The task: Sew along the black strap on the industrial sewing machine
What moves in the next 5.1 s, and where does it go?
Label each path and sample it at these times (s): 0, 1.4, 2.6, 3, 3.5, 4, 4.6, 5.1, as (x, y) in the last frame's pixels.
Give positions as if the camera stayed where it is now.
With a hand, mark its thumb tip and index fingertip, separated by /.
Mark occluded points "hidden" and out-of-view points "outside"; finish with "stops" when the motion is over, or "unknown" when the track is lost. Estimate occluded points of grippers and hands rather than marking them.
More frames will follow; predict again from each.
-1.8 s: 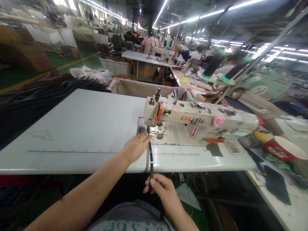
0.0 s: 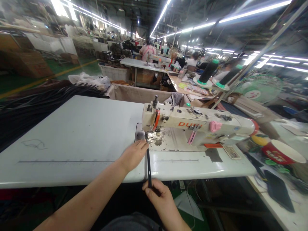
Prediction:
right hand: (144, 188)/(143, 192) (148, 185)/(144, 198) (148, 185)/(143, 194) (148, 190)/(144, 200) (149, 190)/(144, 203) (146, 194)/(146, 205) (146, 187)/(142, 195) (148, 204)/(144, 217)

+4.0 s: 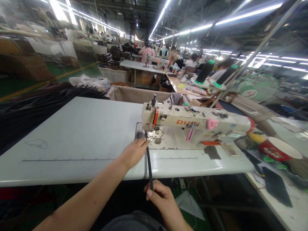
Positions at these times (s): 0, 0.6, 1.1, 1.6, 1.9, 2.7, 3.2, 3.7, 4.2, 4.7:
right hand: (146, 190)/(146, 201) (146, 183)/(142, 191) (148, 199)/(144, 212) (147, 198)/(142, 214) (147, 193)/(144, 207) (148, 180)/(143, 190) (148, 182)/(143, 193) (147, 182)/(142, 194) (146, 184)/(144, 197) (148, 173)/(145, 182)

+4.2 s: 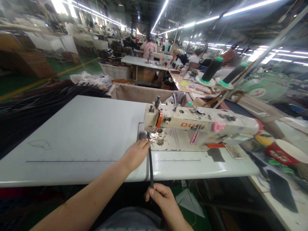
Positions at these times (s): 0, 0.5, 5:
black strap: (151, 164) (152, 160) (150, 156)
right hand: (148, 188)/(147, 200) (151, 177)/(147, 185) (153, 179)/(148, 191)

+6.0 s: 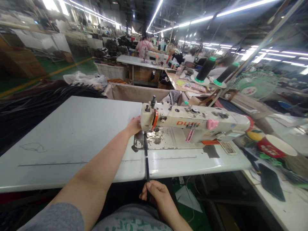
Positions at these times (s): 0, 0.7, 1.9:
black strap: (146, 157) (131, 153) (133, 151)
left hand: (144, 127)/(148, 121) (137, 125)/(137, 126) (127, 165)/(132, 159)
right hand: (147, 181)/(144, 192) (134, 208)/(131, 212) (147, 132)/(149, 134)

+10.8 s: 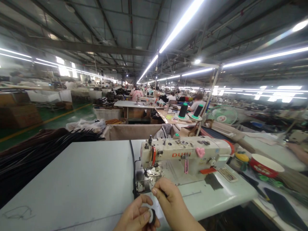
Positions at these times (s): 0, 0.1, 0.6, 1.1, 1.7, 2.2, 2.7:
empty metal bobbin: hidden hidden (157, 185) (162, 184) (181, 139) hidden hidden
silver bobbin wound with black thread: (151, 216) (152, 214) (142, 205) outside outside (139, 225) (144, 230)
left hand: (151, 209)/(154, 205) (151, 207)/(152, 202) (139, 207)/(148, 199) outside/(142, 229) outside (137, 221)/(144, 222) (143, 218)/outside
right hand: (153, 186)/(157, 198) (150, 189)/(153, 203) (159, 186)/(156, 185) (160, 185)/(161, 184) (183, 140)/(179, 137) (184, 145)/(179, 139) (202, 151)/(199, 158)

